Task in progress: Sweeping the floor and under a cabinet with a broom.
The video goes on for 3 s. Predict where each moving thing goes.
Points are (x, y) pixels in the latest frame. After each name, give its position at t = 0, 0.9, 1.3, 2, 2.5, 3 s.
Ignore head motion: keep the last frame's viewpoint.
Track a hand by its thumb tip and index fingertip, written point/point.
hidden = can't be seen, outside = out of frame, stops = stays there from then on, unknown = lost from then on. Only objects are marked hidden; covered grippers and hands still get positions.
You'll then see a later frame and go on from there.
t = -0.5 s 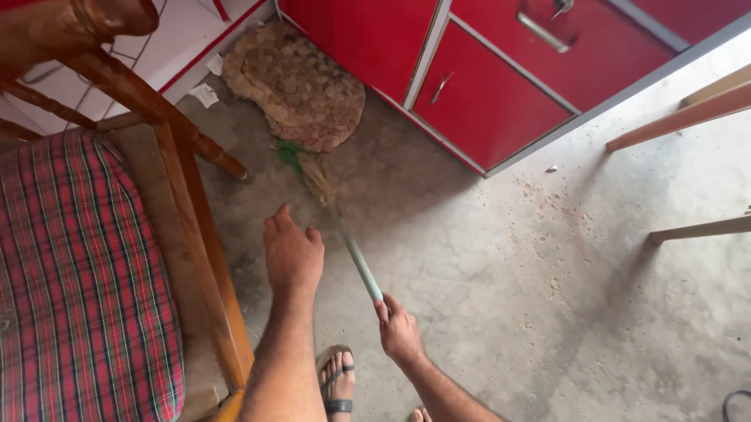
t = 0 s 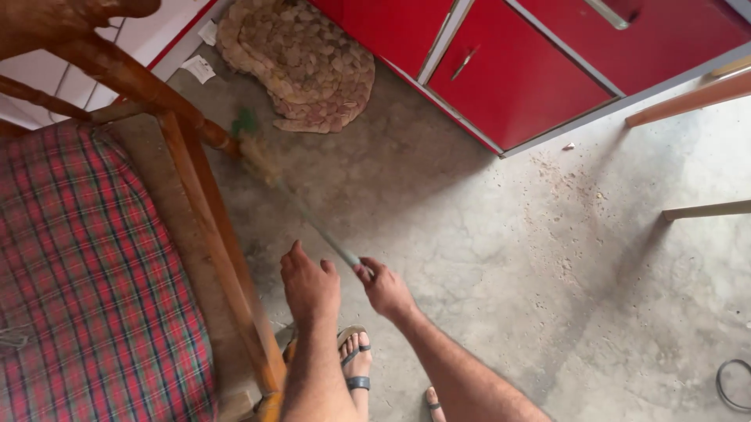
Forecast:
straw broom with pale green handle: (307, 215) (284, 182) (290, 169) (305, 150) (307, 155) (317, 144)
left hand: (322, 259)/(295, 241) (333, 306)/(305, 286) (334, 266)/(310, 245) (339, 150)/(324, 133) (343, 132)/(319, 117) (340, 121)/(320, 115)
right hand: (358, 264)/(364, 260) (338, 237)/(348, 232) (344, 217)/(350, 211) (370, 194)/(367, 183) (370, 194)/(373, 187) (375, 184)/(377, 179)

